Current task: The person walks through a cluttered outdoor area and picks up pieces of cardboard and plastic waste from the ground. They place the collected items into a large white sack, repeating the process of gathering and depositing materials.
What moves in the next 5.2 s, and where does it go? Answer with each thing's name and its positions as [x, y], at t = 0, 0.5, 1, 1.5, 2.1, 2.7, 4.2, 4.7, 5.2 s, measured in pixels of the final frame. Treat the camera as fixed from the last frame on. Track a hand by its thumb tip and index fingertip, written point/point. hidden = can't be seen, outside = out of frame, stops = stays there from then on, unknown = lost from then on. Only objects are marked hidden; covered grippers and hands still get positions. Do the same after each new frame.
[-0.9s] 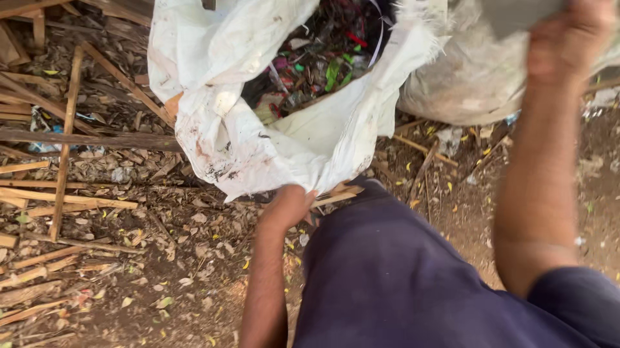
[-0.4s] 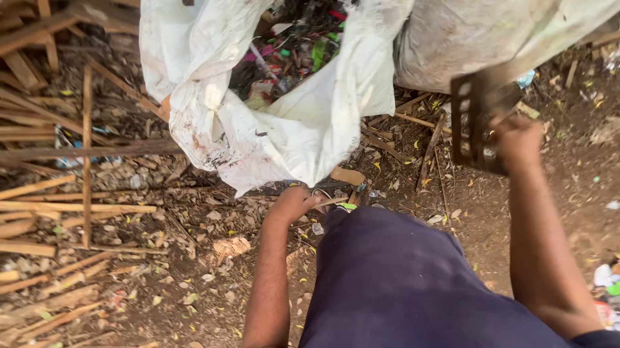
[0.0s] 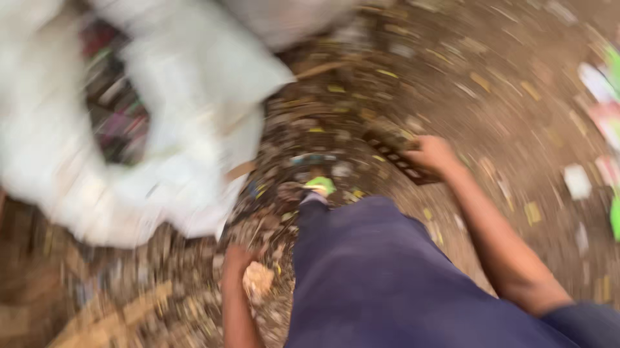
dark board with a row of square holes: [399, 158] [472, 294] [461, 270] [482, 264] [557, 222] [546, 172] outside outside [610, 40]
dark board with narrow slots: [267, 184] [296, 161] [321, 140] [403, 88] [434, 47] outside outside outside outside
left hand: [268, 242]/[254, 250] [305, 223]/[291, 231] [328, 138]/[315, 143] [406, 88]/[391, 83] [438, 53]/[428, 51] outside outside outside outside
right hand: [407, 156]/[410, 152] [472, 294]/[474, 304] [471, 276]/[466, 286] [485, 267]/[479, 272] [562, 222]/[556, 231] [545, 172]/[535, 177] outside outside [608, 45]/[601, 46]

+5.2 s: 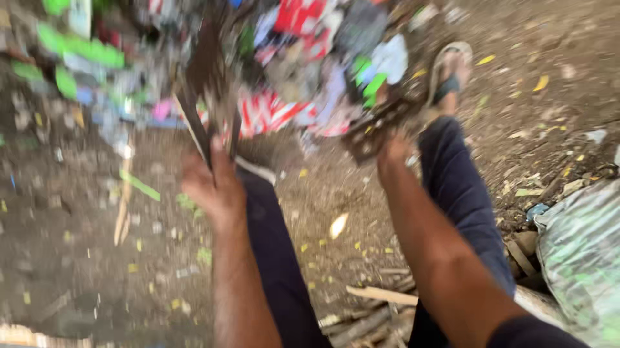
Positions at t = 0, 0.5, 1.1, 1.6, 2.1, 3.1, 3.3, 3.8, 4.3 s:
dark board with a row of square holes: [383, 126] [271, 4] [350, 31] [453, 35] [350, 7] outside outside outside [378, 2]
dark board with narrow slots: [208, 92] [125, 98] [129, 95] [109, 107] [69, 144] [60, 106] [59, 104] [43, 109] [60, 116]
bunch of cardboard and plastic waste: [300, 68] [199, 58] [225, 54] [225, 54] [225, 54] [211, 62] [222, 51] [202, 63] [208, 79]
left hand: [217, 142]/[213, 132] [155, 142]/[159, 142] [152, 136]/[147, 130] [134, 148]/[131, 143] [86, 168]/[88, 165] [86, 119]/[57, 94] [88, 120]/[51, 91] [74, 125]/[46, 105] [74, 129]/[48, 109]
right hand: [390, 120]/[391, 118] outside [347, 71]/[352, 57] [459, 15]/[460, 21] outside [321, 4]/outside [370, 0]/outside outside outside

